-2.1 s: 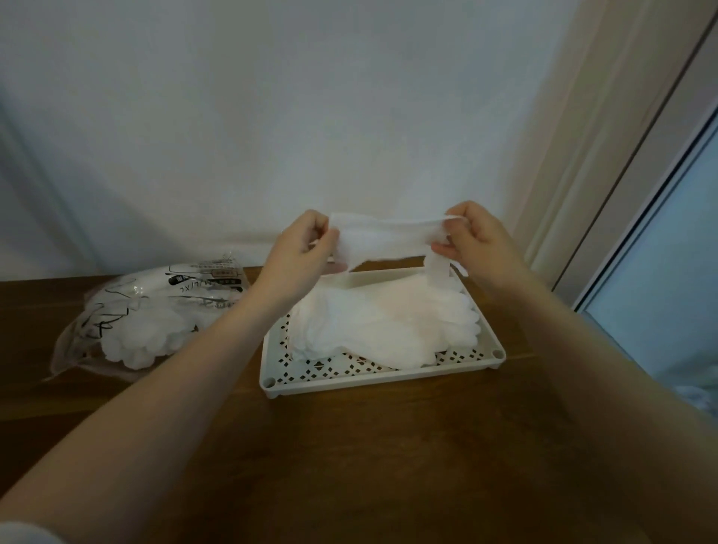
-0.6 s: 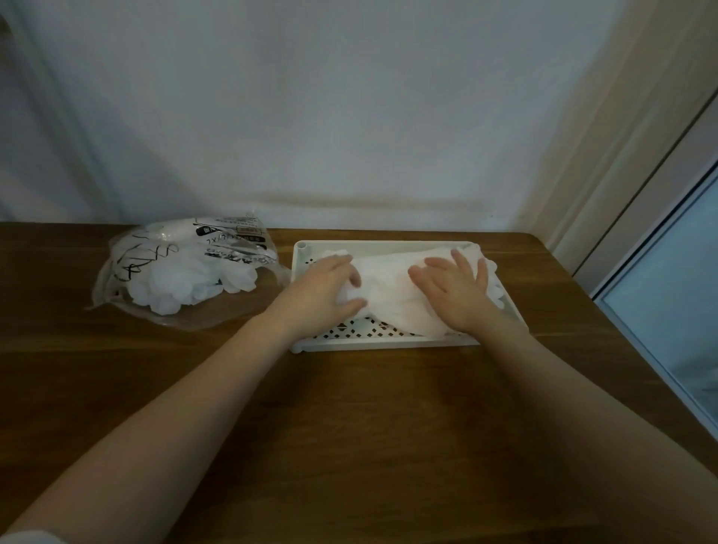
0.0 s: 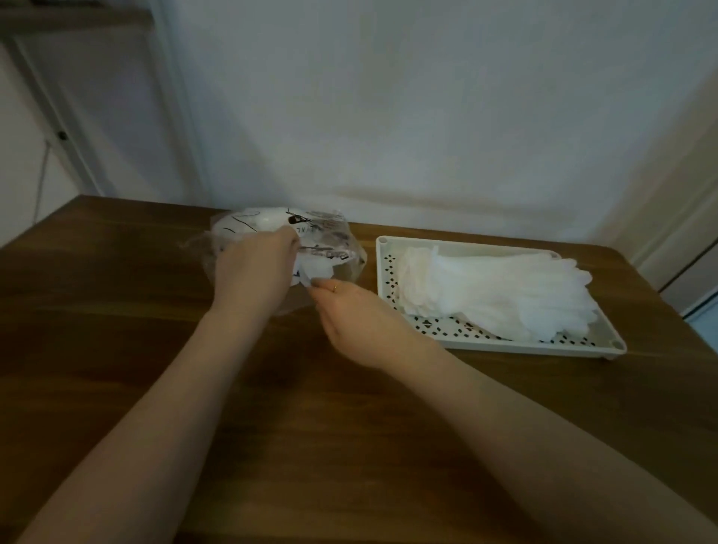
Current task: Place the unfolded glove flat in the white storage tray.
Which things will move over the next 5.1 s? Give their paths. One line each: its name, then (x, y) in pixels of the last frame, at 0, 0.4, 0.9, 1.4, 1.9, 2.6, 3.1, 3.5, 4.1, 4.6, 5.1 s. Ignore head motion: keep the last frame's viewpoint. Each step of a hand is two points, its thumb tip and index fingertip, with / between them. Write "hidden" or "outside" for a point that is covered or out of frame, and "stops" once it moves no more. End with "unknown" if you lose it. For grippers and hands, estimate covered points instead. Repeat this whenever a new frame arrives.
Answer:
white disposable glove: hidden hidden (304, 283) (370, 259) (371, 276) (357, 277) (369, 255) (399, 253) (486, 279) (498, 297) (565, 286)
left hand: (292, 232)/(288, 232) (305, 226)/(308, 217) (309, 246)/(304, 246) (318, 250)/(324, 222) (345, 266)/(340, 268) (332, 236)/(331, 247) (363, 295)/(362, 280) (303, 287)/(307, 274) (451, 294)/(462, 285) (446, 254)/(453, 259) (513, 231)/(529, 238)
right hand: (316, 302)/(303, 284) (293, 277)/(300, 251) (314, 283)/(307, 280) (388, 250)/(384, 235) (367, 264)/(362, 265) (349, 255)/(343, 266) (368, 239)/(363, 251) (436, 221)/(415, 224) (479, 222)/(455, 230) (546, 272)/(529, 254) (536, 266)/(516, 275)

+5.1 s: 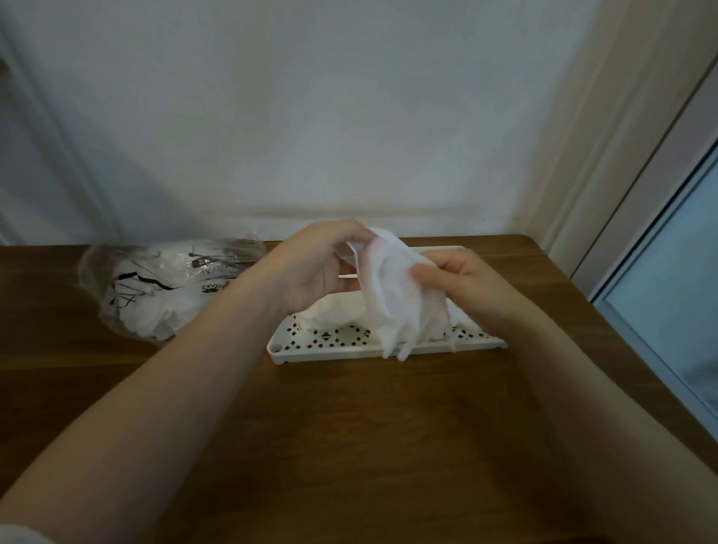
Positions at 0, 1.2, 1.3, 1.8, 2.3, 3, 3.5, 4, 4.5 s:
white disposable glove: (395, 289) (406, 285) (412, 292) (403, 282) (381, 296) stops
white disposable glove: hidden hidden hidden hidden hidden hidden (220, 294) (292, 256) (329, 298)
left hand: (375, 238)/(385, 243) (377, 254)/(397, 243) (392, 278)/(400, 279) (383, 297)/(366, 271) (377, 321)/(349, 261) (209, 251)/(231, 246) (221, 252)/(243, 253) (281, 221)/(295, 237) (345, 229)/(358, 261)
right hand: (407, 268)/(394, 279) (411, 270)/(410, 274) (416, 265)/(417, 275) (421, 261)/(422, 263) (371, 309)/(376, 270) (239, 305)/(226, 295) (234, 275)/(230, 279) (332, 242)/(324, 231) (346, 268)/(336, 240)

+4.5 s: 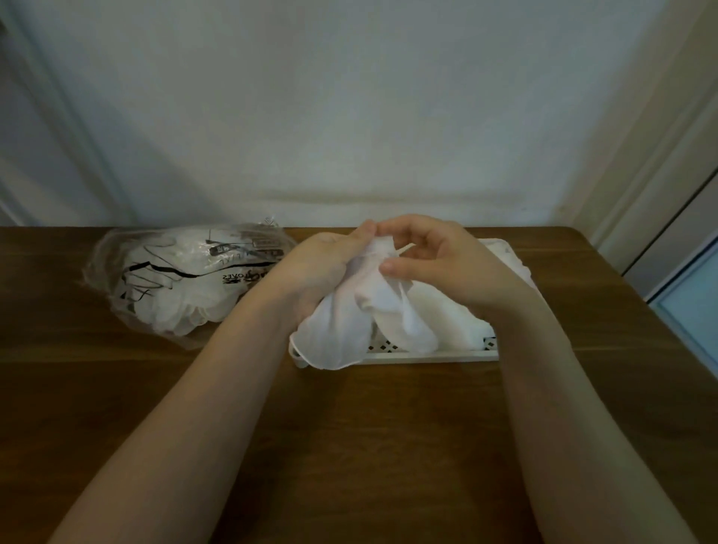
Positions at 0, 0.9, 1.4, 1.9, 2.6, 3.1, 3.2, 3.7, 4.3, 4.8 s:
white disposable glove: (361, 303) (439, 298) (443, 292) (449, 280) (417, 300) stops
white disposable glove: hidden hidden hidden hidden hidden hidden hidden (225, 287) (256, 299) (294, 262)
left hand: (380, 221)/(393, 259) (402, 237)/(420, 245) (374, 262)/(376, 277) (356, 251)/(347, 254) (354, 258)/(342, 243) (202, 290)/(175, 228) (200, 288)/(185, 248) (182, 262)/(183, 255) (210, 266)/(235, 259) (258, 297)/(269, 276)
right hand: (380, 267)/(369, 233) (449, 298)/(433, 290) (465, 274)/(468, 265) (389, 300)/(362, 262) (427, 248)/(425, 250) (219, 317)/(215, 305) (226, 308)/(224, 304) (234, 280)/(238, 298) (299, 213)/(272, 229) (368, 198)/(344, 209)

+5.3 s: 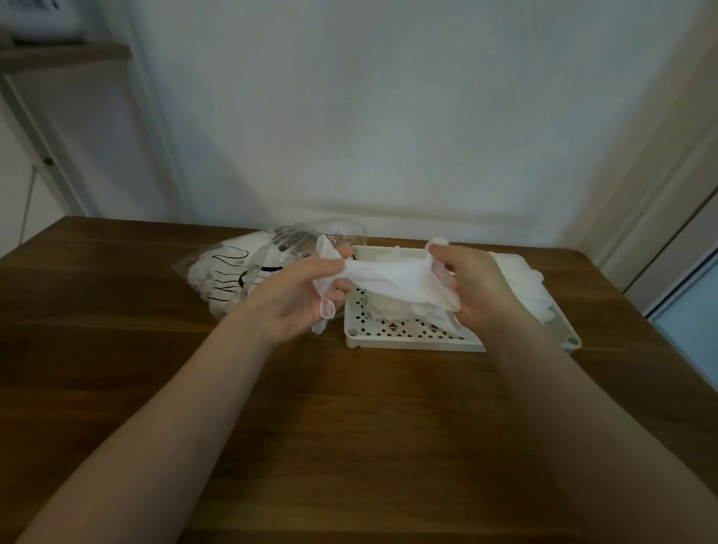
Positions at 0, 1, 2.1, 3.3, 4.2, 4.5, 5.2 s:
white disposable glove: (387, 278) (449, 261) (478, 271) (456, 282) stops
white disposable glove: hidden hidden hidden hidden (311, 295) (321, 286) (333, 271)
left hand: (350, 260)/(357, 254) (415, 207)/(425, 216) (393, 256)/(413, 273) (398, 284)/(390, 270) (305, 298)/(313, 267) (306, 297)/(307, 303) (330, 273)/(335, 261)
right hand: (431, 250)/(422, 252) (489, 245)/(478, 249) (474, 293)/(469, 284) (473, 323)/(487, 266) (326, 309)/(325, 279) (336, 260)/(333, 275) (325, 272)/(312, 256)

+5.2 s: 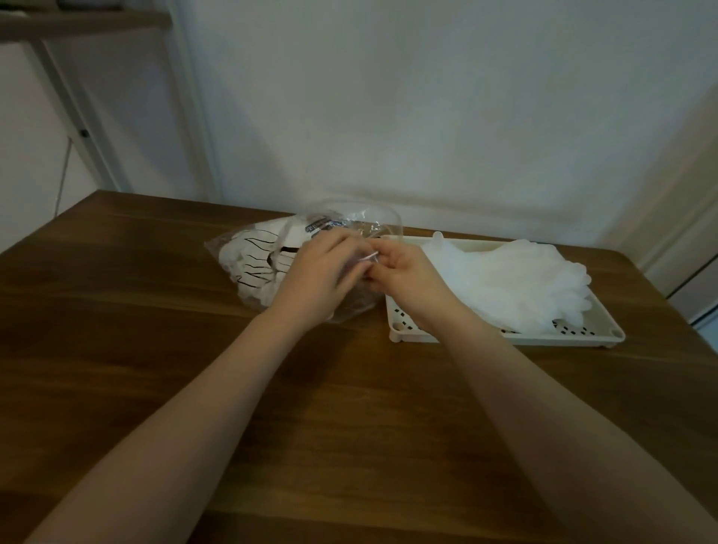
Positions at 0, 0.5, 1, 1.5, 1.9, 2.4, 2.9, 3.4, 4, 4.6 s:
clear plastic bag of gloves: (297, 256) (290, 258) (287, 257) (277, 257) stops
white disposable glove: (368, 260) (376, 256) (447, 276) (490, 307) (517, 267) (549, 229) (539, 224) (513, 266) (519, 285) (519, 285)
left hand: (367, 262)/(371, 250) (320, 292)/(327, 270) (346, 253)/(351, 241) (499, 233)/(492, 247) (481, 183)/(493, 194) (491, 179)/(500, 191) (490, 188)/(489, 208) (446, 245)/(448, 246) (471, 247)/(446, 256) (464, 319)/(460, 267)
right hand: (361, 261)/(347, 243) (409, 223)/(395, 226) (463, 195)/(446, 196) (498, 212)/(487, 211) (519, 244)/(522, 253) (543, 224)/(539, 226) (560, 224)/(554, 224) (538, 289)/(521, 267) (539, 242)/(531, 260) (495, 333)/(509, 271)

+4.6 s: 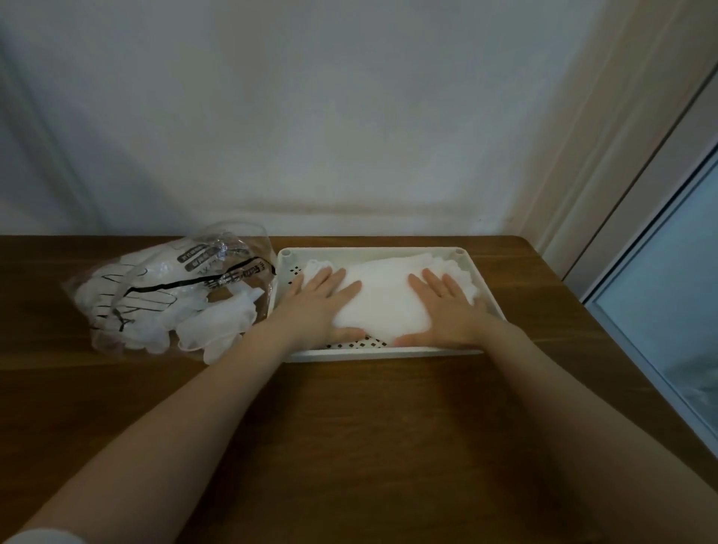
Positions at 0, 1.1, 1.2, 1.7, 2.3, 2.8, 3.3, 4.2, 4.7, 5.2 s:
white disposable glove: hidden (181, 333) (179, 327) (249, 312) (278, 333) (394, 293) (398, 289) (381, 296) stops
left hand: (364, 330)/(359, 275) (233, 271)/(249, 289) (233, 261)/(244, 283) (240, 238)/(265, 248) (299, 277)/(302, 274) (345, 238)/(351, 249) (320, 267)/(346, 270) (345, 290)/(342, 252) (358, 307)/(328, 263) (190, 279)/(211, 254)
right hand: (395, 339)/(409, 273) (236, 290)/(223, 257) (240, 282)/(234, 270) (341, 256)/(343, 280) (326, 280)/(331, 285) (419, 253)/(425, 262) (432, 259)/(431, 254) (376, 289)/(386, 262) (384, 328)/(412, 262) (224, 321)/(215, 320)

